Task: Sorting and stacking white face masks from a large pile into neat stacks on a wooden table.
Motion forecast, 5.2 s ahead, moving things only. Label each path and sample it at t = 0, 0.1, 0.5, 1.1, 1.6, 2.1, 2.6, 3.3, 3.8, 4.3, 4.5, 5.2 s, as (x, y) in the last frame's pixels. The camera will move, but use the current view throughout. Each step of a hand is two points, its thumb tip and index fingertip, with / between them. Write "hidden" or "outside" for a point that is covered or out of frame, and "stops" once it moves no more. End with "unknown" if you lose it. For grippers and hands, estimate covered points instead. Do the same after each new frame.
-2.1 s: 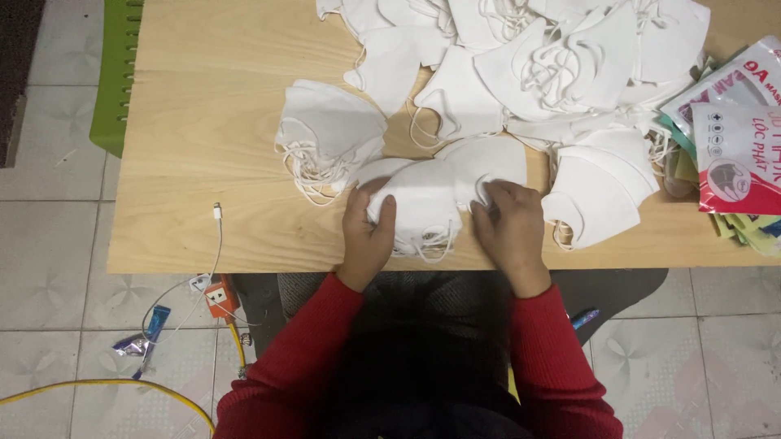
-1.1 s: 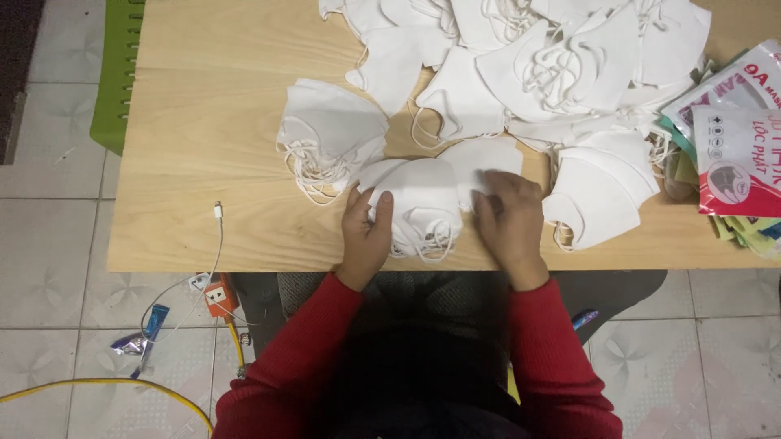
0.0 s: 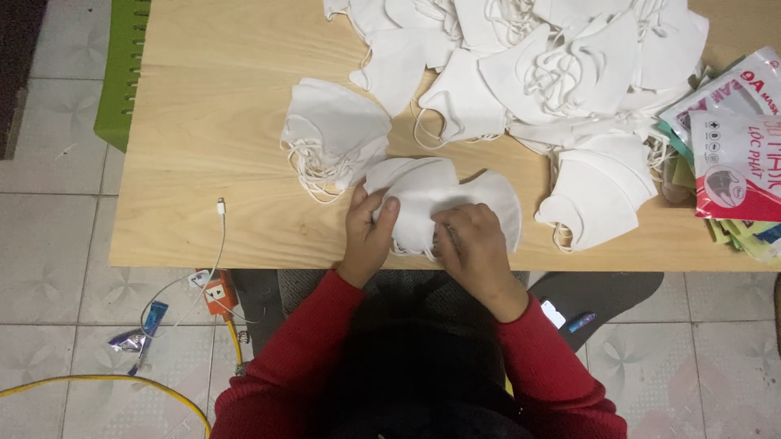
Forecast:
stack of white face masks: (412, 202) (414, 203) (418, 192) (455, 196) (487, 201) (488, 181) (518, 151) stops
white face mask: (491, 210) (495, 210) (494, 213) (527, 214) (492, 191) (398, 180) (423, 188) hidden hidden hidden hidden hidden
left hand: (394, 197)/(406, 186) (401, 198)/(408, 191) (385, 191)/(393, 193) (442, 175)/(429, 170) (456, 162)/(476, 158) (363, 172)/(356, 157) (400, 179)/(366, 133) (387, 155)/(407, 157) (396, 168)/(379, 133) (396, 168)/(411, 160) (393, 188)/(396, 177) (393, 173)/(405, 158)
right hand: (441, 224)/(435, 216) (446, 220)/(442, 210) (486, 221)/(521, 198) (538, 208)/(551, 192) (491, 179)/(498, 169) (451, 227)/(455, 207) (508, 205)/(503, 174) (457, 190)/(457, 176) (503, 190)/(506, 173) (456, 203)/(457, 195) (411, 203)/(409, 193) (511, 190)/(510, 192)

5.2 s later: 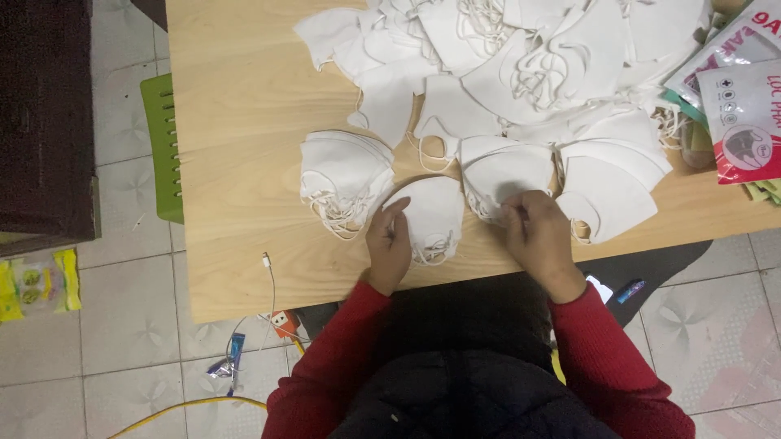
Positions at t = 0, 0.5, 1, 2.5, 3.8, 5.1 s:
right hand: (509, 208)/(510, 208) (436, 234)/(433, 226) (510, 208)/(511, 203) (418, 254)/(414, 236) (472, 180)/(482, 172) (490, 207)/(495, 201)

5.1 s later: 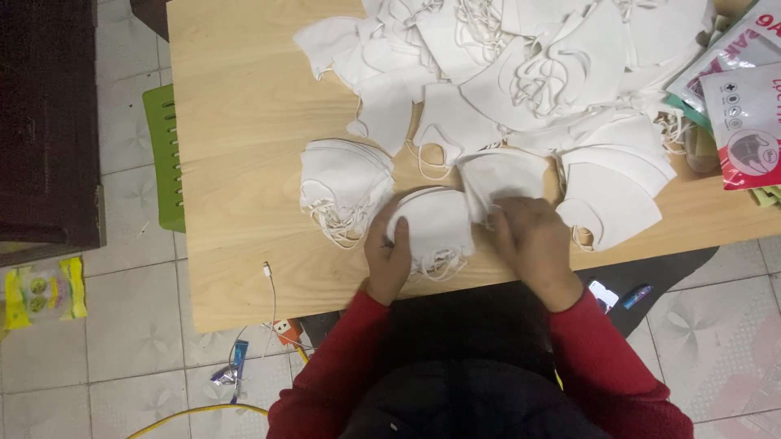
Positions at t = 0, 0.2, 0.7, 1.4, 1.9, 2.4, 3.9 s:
stack of white face masks: (432, 227) (429, 227) (432, 230) (426, 230) (434, 225) (434, 224) (447, 220)
white face mask: hidden hidden (503, 178) (483, 222) (434, 227) (434, 227) hidden
white face mask: hidden hidden hidden (502, 169) (502, 169) (502, 179) (451, 214)
left hand: (401, 217)/(397, 196) (402, 217)/(406, 204) (407, 218)/(411, 212) (400, 217)/(405, 215) (404, 221)/(393, 209) (405, 219)/(409, 207) (420, 213)/(426, 204)
right hand: (490, 213)/(495, 208) (458, 238)/(459, 228) (438, 253)/(431, 228) (505, 198)/(501, 199) (483, 201)/(487, 182) (509, 199)/(513, 190) (456, 243)/(455, 225)

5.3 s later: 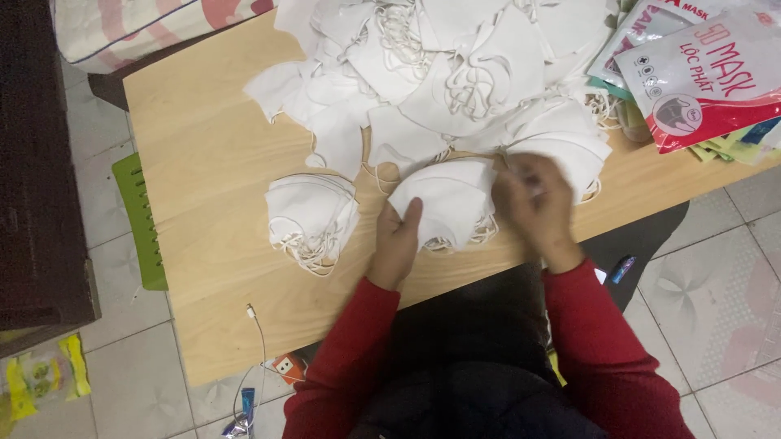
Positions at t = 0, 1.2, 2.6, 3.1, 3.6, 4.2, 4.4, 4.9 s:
stack of white face masks: (444, 205) (448, 210) (461, 206) (467, 205) (467, 186) (449, 188) stops
white face mask: (564, 152) (454, 214) hidden hidden hidden hidden hidden hidden
white face mask: hidden (562, 157) (475, 199) (423, 200) (396, 221) (394, 219) (391, 222) hidden
white face mask: hidden hidden hidden hidden hidden (466, 189) (470, 183) (400, 236)
left hand: (420, 200)/(415, 183) (411, 200)/(431, 199) (414, 189)/(434, 185) (392, 195)/(393, 179) (371, 212)/(369, 203) (368, 224)/(360, 204) (363, 226)/(360, 207) (370, 228)/(364, 213)
right hand: (504, 173)/(513, 162) (478, 196)/(478, 182) (498, 173)/(511, 164) (461, 197)/(471, 175) (469, 231)/(465, 191) (489, 166)/(492, 156) (515, 157)/(518, 149) (454, 195)/(455, 183)

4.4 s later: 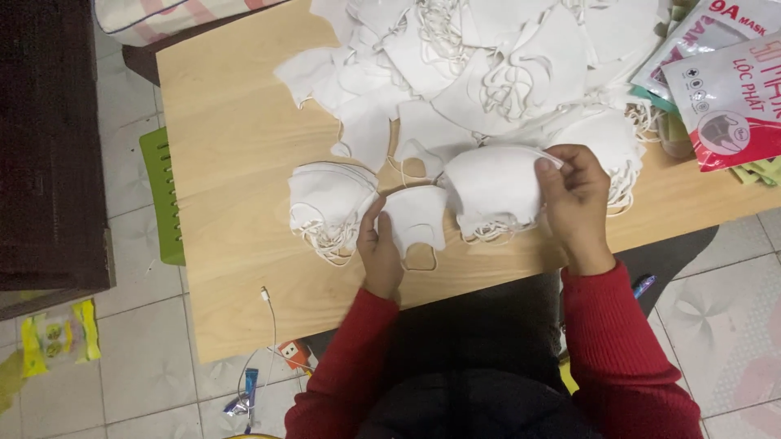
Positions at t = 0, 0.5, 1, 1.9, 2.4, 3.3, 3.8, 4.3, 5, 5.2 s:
white face mask: (498, 183) (421, 231) (414, 228) hidden hidden hidden hidden hidden hidden hidden
white face mask: hidden hidden hidden (488, 182) (461, 220) (419, 231) hidden hidden hidden hidden
left hand: (384, 217)/(383, 198) (391, 221)/(387, 205) (389, 222)/(393, 211) (394, 226)/(396, 216) (370, 218)/(387, 209) (396, 229)/(404, 218) (400, 225)/(394, 209) (388, 228)/(390, 214) (388, 223)/(372, 200) (392, 226)/(390, 209)
right hand: (548, 161)/(551, 153) (482, 194)/(483, 182) (519, 184)/(527, 178) (504, 183)/(522, 151) (496, 190)/(498, 178) (506, 191)/(509, 177) (426, 247)/(427, 232) (482, 202)/(486, 189) (446, 217)/(451, 206) (484, 203)/(489, 188)

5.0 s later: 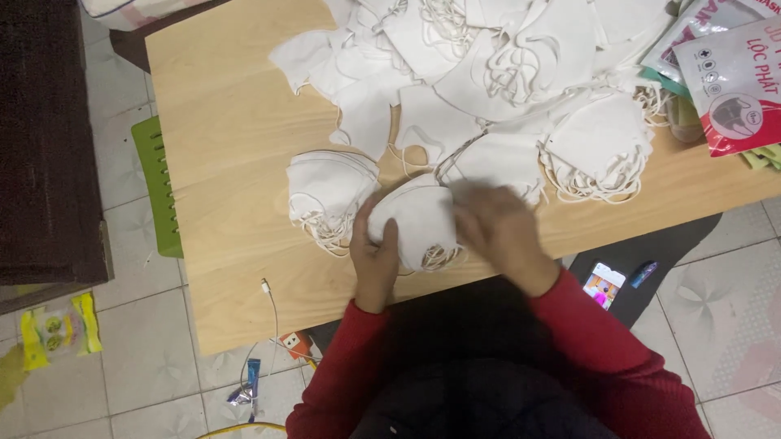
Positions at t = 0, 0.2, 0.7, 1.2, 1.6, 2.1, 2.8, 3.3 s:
left hand: (389, 218)/(372, 194) (393, 221)/(390, 204) (396, 216)/(395, 203) (390, 222)/(375, 194) (391, 218)/(391, 207) (385, 220)/(375, 199) (391, 216)/(391, 206) (383, 220)/(382, 204)
right hand: (449, 211)/(454, 199) (487, 196)/(492, 180) (462, 219)/(465, 211) (466, 206)/(476, 182) (481, 197)/(484, 187) (446, 222)/(454, 207) (430, 242)/(432, 234) (482, 199)/(481, 185)

